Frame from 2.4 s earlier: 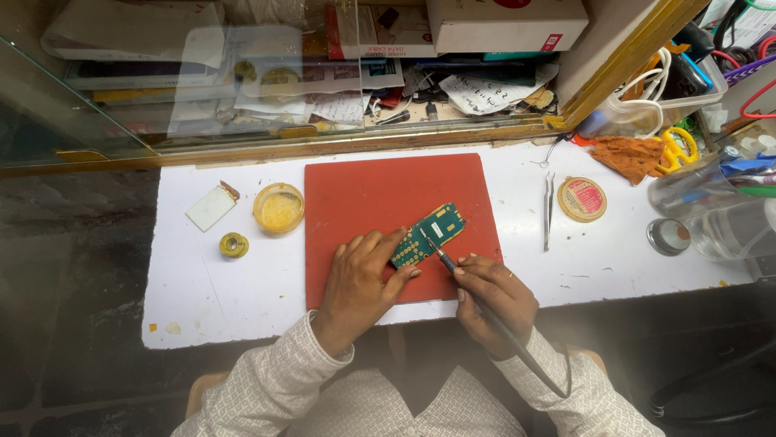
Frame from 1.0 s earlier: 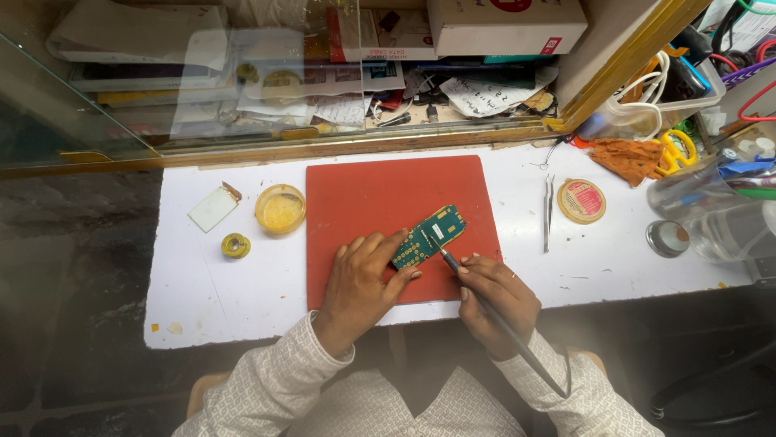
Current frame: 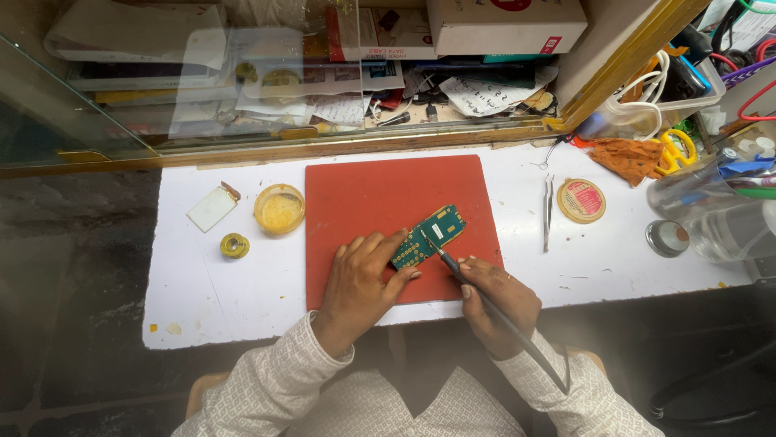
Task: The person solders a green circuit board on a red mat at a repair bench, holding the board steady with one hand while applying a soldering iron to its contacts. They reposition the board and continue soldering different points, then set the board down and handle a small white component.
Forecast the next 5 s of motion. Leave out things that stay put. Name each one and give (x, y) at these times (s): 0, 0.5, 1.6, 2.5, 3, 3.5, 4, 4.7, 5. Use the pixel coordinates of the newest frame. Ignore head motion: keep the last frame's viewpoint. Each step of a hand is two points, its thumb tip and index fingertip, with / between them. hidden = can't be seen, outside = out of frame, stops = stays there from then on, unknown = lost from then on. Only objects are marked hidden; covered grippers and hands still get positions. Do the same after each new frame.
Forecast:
green circuit board: (427, 237) (427, 237) (427, 237) (427, 237) (427, 237) (426, 237) (425, 234) (406, 246) (406, 246)
black soldering iron: (480, 296) (480, 295) (479, 294) (480, 294) (478, 293) (497, 281) (513, 267) (516, 253) (517, 252)
left hand: (417, 273)/(404, 233) (417, 274)/(404, 232) (418, 274)/(405, 233) (418, 274)/(405, 232) (417, 273)/(405, 233) (413, 267)/(400, 229) (394, 252)/(391, 215) (388, 243)/(387, 219) (235, 195)/(205, 172)
right hand: (467, 284)/(466, 267) (467, 284)/(466, 265) (466, 282)/(465, 264) (464, 281)/(463, 262) (460, 278)/(461, 260) (483, 272)/(481, 253) (504, 257)/(493, 241) (519, 244)/(499, 235) (520, 238)/(498, 232)

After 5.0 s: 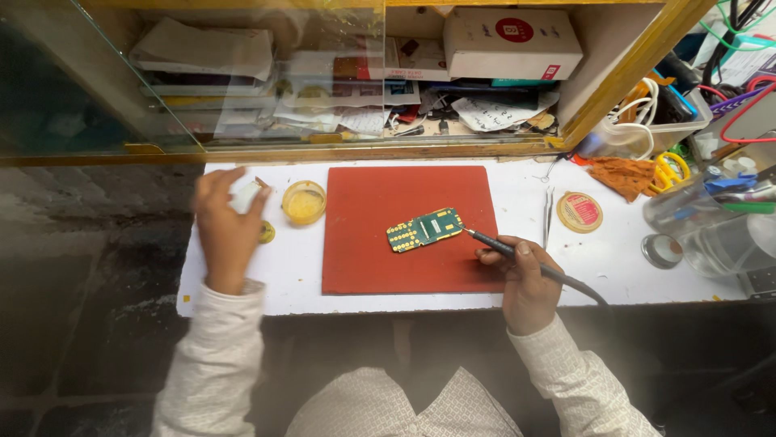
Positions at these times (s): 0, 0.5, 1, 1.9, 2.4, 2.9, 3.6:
black soldering iron: (521, 259) (525, 247) (529, 245) (508, 260) (501, 217) (505, 239) (511, 273)
small white display component: (250, 194) (242, 193) (235, 192) (431, 262) (444, 219) (437, 229) (427, 244)
left hand: (268, 194)/(245, 172) (253, 202)/(232, 188) (247, 192)/(220, 179) (431, 254)/(431, 240) (455, 209)/(457, 194) (439, 211)/(446, 191) (426, 267)/(447, 248)
right hand: (524, 246)/(504, 240) (531, 235)/(509, 229) (533, 234)/(509, 227) (503, 260)/(493, 245) (483, 200)/(474, 190) unknown

